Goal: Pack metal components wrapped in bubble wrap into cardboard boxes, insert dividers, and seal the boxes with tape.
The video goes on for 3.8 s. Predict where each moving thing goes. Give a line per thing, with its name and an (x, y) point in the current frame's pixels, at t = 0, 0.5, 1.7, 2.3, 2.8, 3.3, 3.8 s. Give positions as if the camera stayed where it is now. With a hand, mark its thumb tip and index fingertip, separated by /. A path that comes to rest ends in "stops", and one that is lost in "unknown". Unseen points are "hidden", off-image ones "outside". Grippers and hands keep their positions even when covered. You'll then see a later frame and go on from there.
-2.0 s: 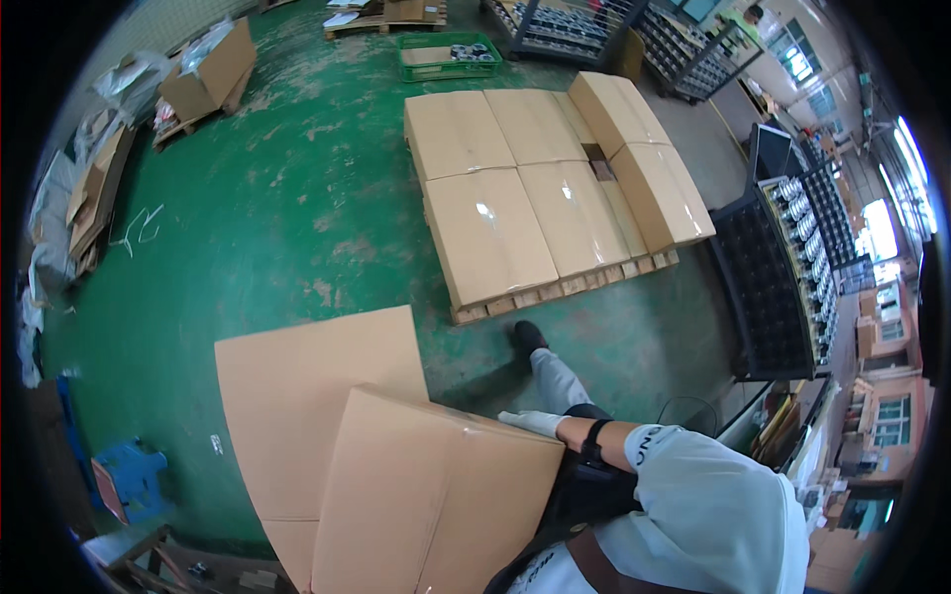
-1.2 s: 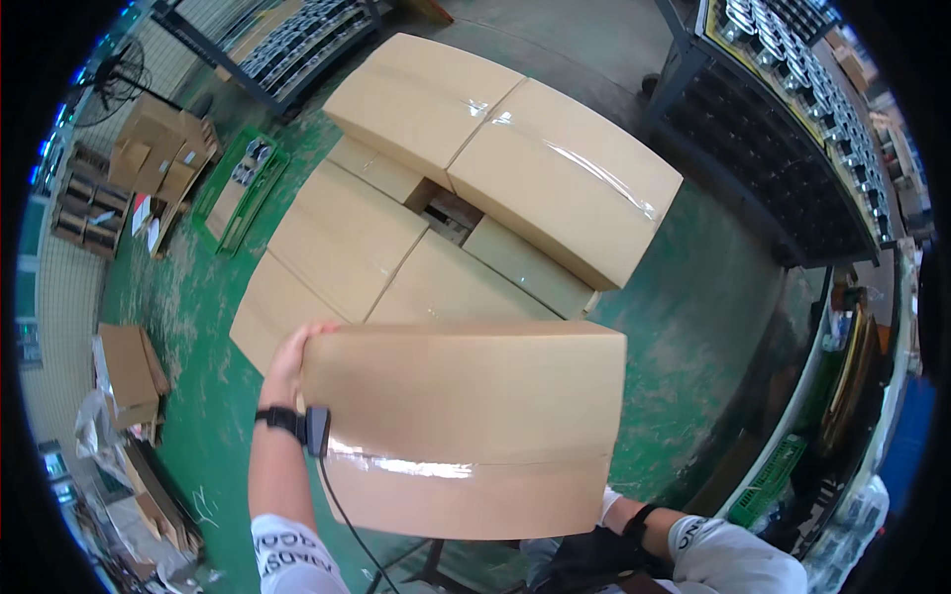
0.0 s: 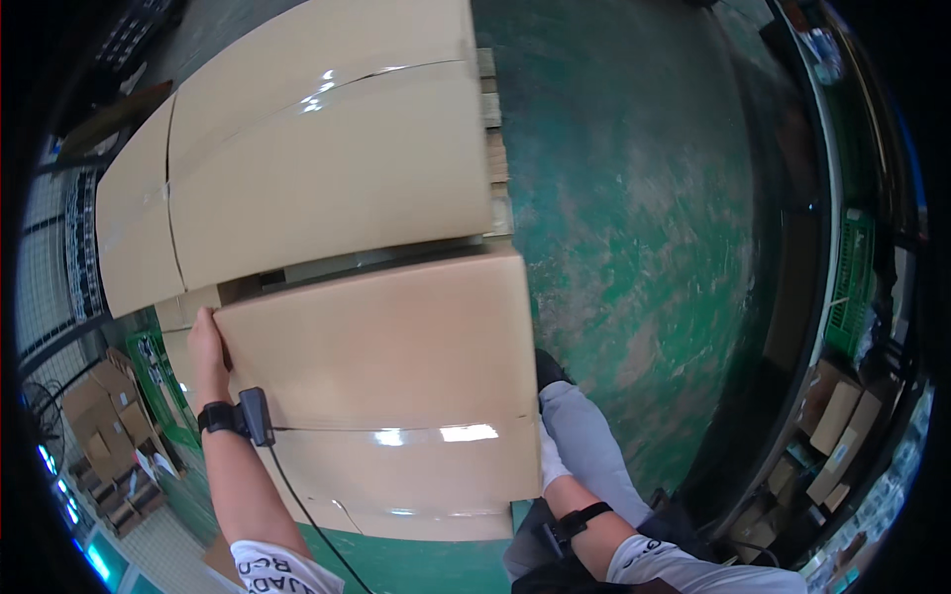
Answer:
sealed cardboard box: (383, 383) (348, 389) (369, 359) (344, 354) (320, 376) stops
left hand: (210, 305)/(226, 313) (182, 297)/(202, 316) (397, 249)/(324, 245) (422, 233)/(343, 220) (618, 551)/(613, 542) (753, 542)/(756, 533) (728, 533)/(741, 515)
right hand: (537, 412)/(509, 417) (507, 435)/(484, 436) (632, 310)/(617, 322) (601, 312)/(603, 310) (691, 353)/(687, 323) (553, 512)/(539, 496) outside/(478, 590)

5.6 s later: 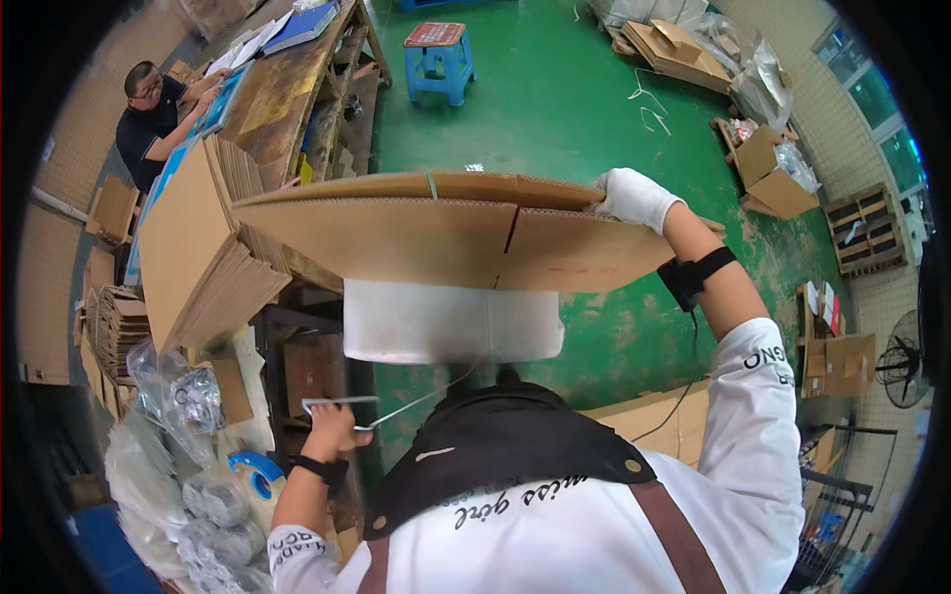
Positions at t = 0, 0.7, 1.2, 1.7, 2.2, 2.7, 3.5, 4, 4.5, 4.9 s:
folding cardboard box with red symbols: (475, 235) (497, 290) (448, 288) (452, 287) (439, 274) (440, 293) (468, 265) (377, 288) (414, 292) (451, 284)
blue tape dispenser: (257, 475) (257, 475) (257, 475) (257, 475) (257, 475) (257, 475) (257, 475) (256, 479) (232, 313) (443, 266)
left hand: (377, 418)/(355, 394) (338, 281)/(311, 274) (307, 310)/(315, 301) (461, 362)/(487, 333) (444, 360)/(454, 305) (422, 423)/(427, 376) (372, 259)/(361, 245) (310, 360)/(293, 358) (344, 273)/(338, 261) (352, 276)/(326, 264)
right hand: (585, 211)/(599, 200) (634, 295)/(640, 292) (600, 272)/(599, 258) (532, 317)/(509, 272) (519, 159)/(517, 141) (534, 235)/(516, 194) (542, 260)/(527, 220) (272, 471)/(260, 440) (258, 319)/(253, 254) (482, 276)/(467, 248)

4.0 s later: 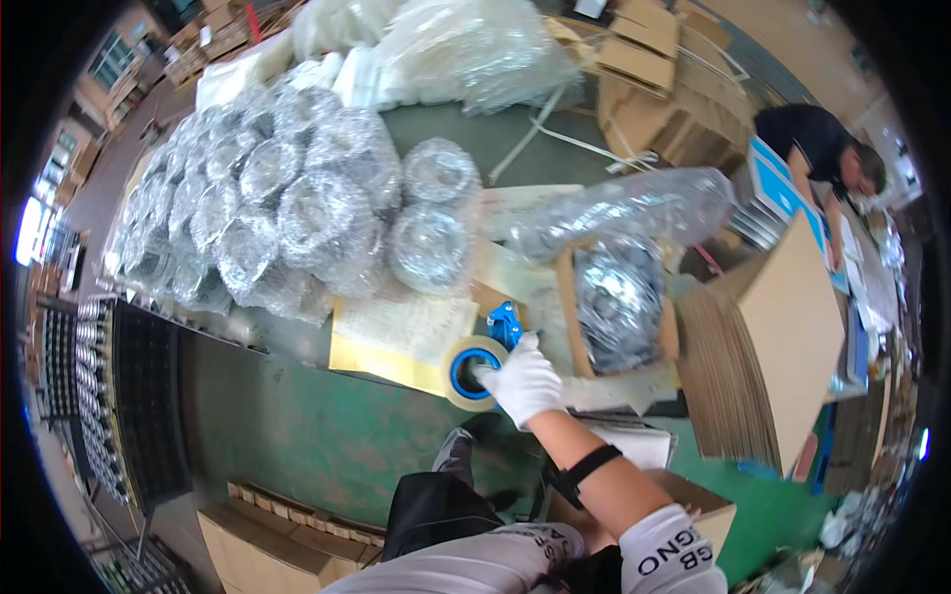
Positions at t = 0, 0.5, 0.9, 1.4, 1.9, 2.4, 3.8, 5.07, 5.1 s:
folding cardboard box with red symbols: (654, 520) (636, 538) (631, 567) (639, 559) (639, 559) (635, 570) (686, 568) (641, 537) (641, 537)
blue tape dispenser: (484, 356) (740, 570) outside outside (695, 540) (685, 560) hidden (626, 480) (599, 457)
left hand: (617, 452)/(622, 426) (687, 525)/(693, 499) (678, 517)/(697, 490) (673, 578)/(659, 582) (660, 466)/(653, 464) (690, 503)/(677, 502) (694, 484)/(681, 472) (584, 553)/(597, 518) (549, 525)/(560, 490)
right hand: (491, 375)/(533, 354) outside/(759, 560) outside outside (679, 558)/(700, 533) (681, 571)/(686, 556) outside outside/(669, 558) (689, 572)/(696, 534)

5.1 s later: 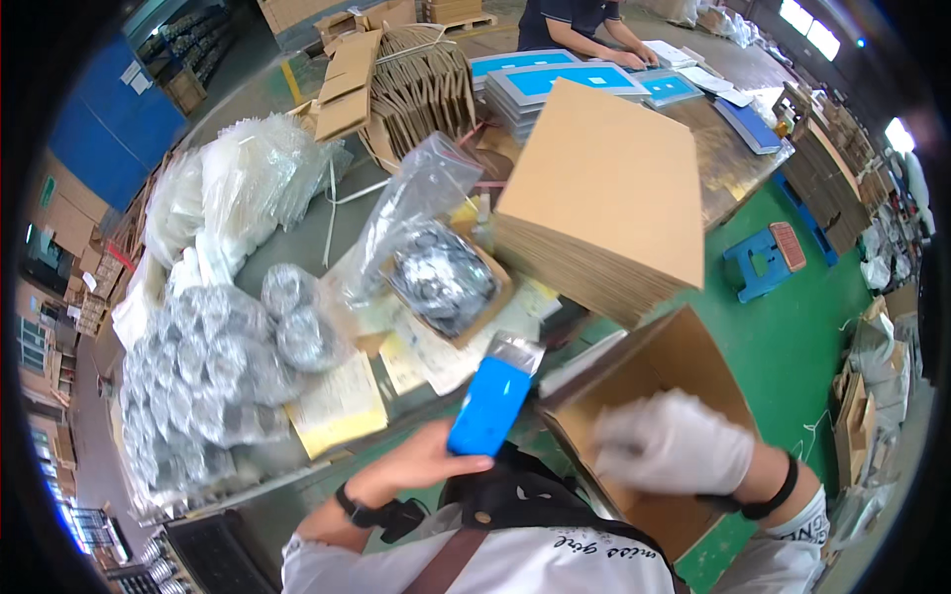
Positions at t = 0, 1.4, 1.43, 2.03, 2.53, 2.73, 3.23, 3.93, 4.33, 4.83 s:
blue tape dispenser: (493, 398) (353, 380) stops
flat cardboard sheet: (606, 178) (618, 186) (622, 189) (723, 454) (700, 416) (668, 439) (668, 439) hidden hidden hidden
cardboard grid divider: (346, 85) (285, 43) (283, 37) (542, 176) (675, 273) (775, 330) (835, 430) (699, 437) (699, 440) (684, 436)
left hand: (483, 471)/(482, 441) (254, 65)/(282, 70) (245, 66)/(278, 69) (398, 161)/(438, 155) (515, 244)/(542, 226) (646, 322)/(628, 249) (778, 448)/(783, 357) (590, 422)/(588, 397) (601, 423)/(609, 407) (583, 426)/(586, 409)
right hand: (612, 447)/(602, 409) (704, 289)/(713, 293) (707, 285)/(714, 288) (764, 535)/(771, 512) (691, 445)/(695, 434) (667, 454)/(694, 411) (743, 451)/(794, 409) (728, 446)/(739, 429) (729, 456)/(742, 440) (704, 467)/(731, 439)

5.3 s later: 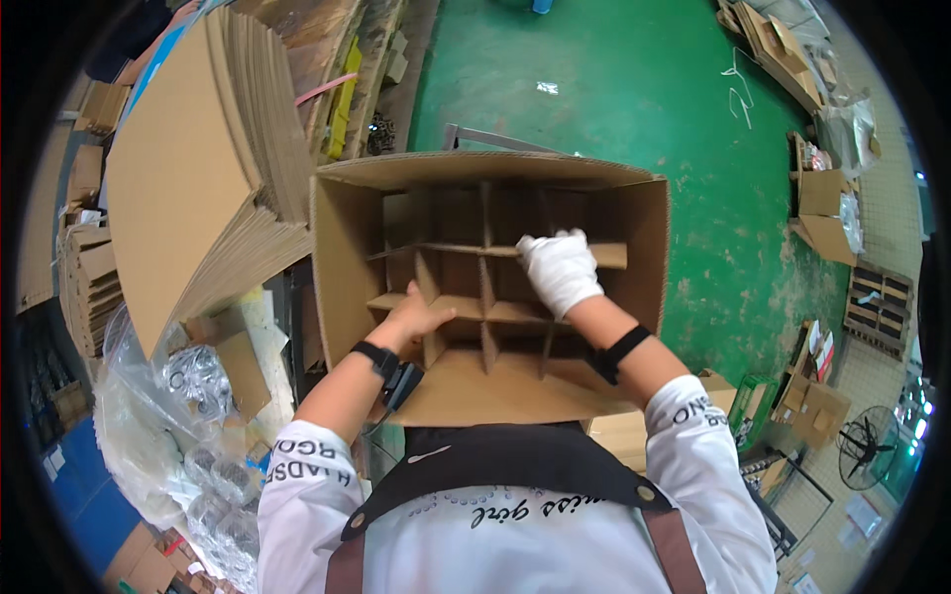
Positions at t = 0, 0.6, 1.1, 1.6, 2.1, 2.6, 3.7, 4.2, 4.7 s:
bubble-wrapped metal component: (226, 485) (226, 485) (226, 485) (226, 485) (226, 485) (216, 470) (399, 210) stops
bubble-wrapped metal component: hidden hidden hidden (234, 547) (232, 527) (233, 561) (397, 254) (393, 293) (395, 305)
left hand: (446, 312)/(413, 286) (441, 311)/(444, 252) (399, 419)/(392, 373) (350, 444)/(327, 431) (262, 530)/(245, 525) (249, 575)/(236, 573) (411, 279)/(405, 271) (427, 391)/(423, 372) (395, 407)/(397, 390)
right hand: (536, 256)/(531, 251) (533, 318)/(532, 241) (687, 276)/(683, 234) (665, 320)/(689, 291) (254, 498)/(248, 492) (226, 487)/(221, 460) (464, 205)/(466, 197) (426, 317)/(419, 297) (400, 344)/(397, 317)

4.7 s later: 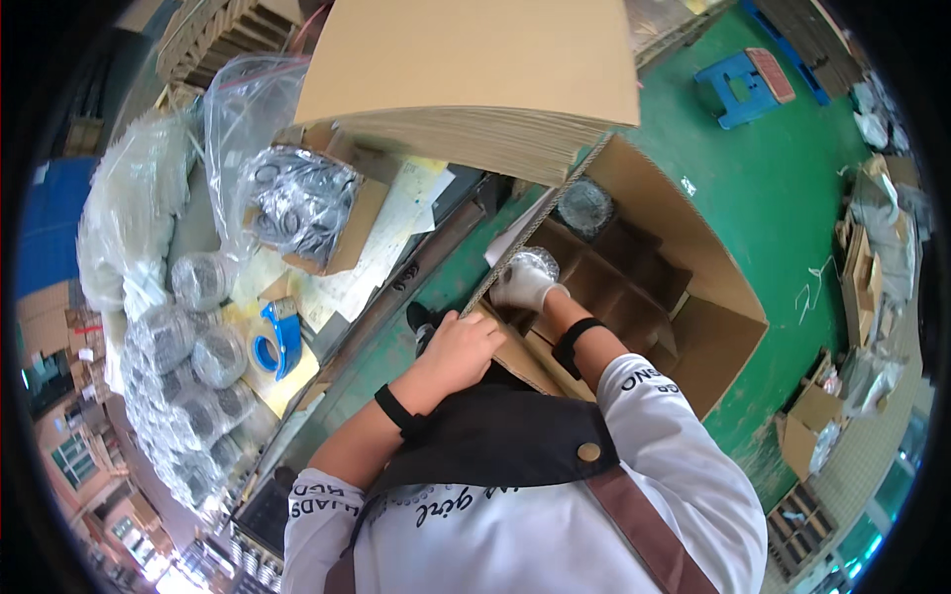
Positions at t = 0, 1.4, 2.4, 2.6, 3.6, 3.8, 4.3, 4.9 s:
bubble-wrapped metal component: (530, 272) hidden (558, 255) (558, 255) (558, 255) (558, 255) hidden hidden
bubble-wrapped metal component: (218, 356) (217, 345) (237, 347) (239, 352) (542, 304) (496, 328) hidden hidden
bubble-wrapped metal component: (161, 339) (161, 339) (195, 359) (538, 345) (642, 250) (642, 250) hidden hidden
bubble-wrapped metal component: (193, 420) (193, 420) (193, 420) (193, 420) hidden hidden (195, 399) (220, 475)
left hand: (482, 358)/(497, 344) (238, 352)/(238, 344) (262, 352)/(245, 351) (252, 367)/(234, 360) (537, 333)/(538, 305) (423, 334)/(419, 309) (205, 426)/(193, 406) (244, 497)/(228, 494)
right hand: (499, 303)/(502, 278) (820, 397)/(809, 377) (228, 375)/(227, 334) (589, 390)/(579, 326) (705, 375)/(701, 355) (722, 433)/(726, 408) (439, 361)/(444, 317) (203, 309)/(207, 302)

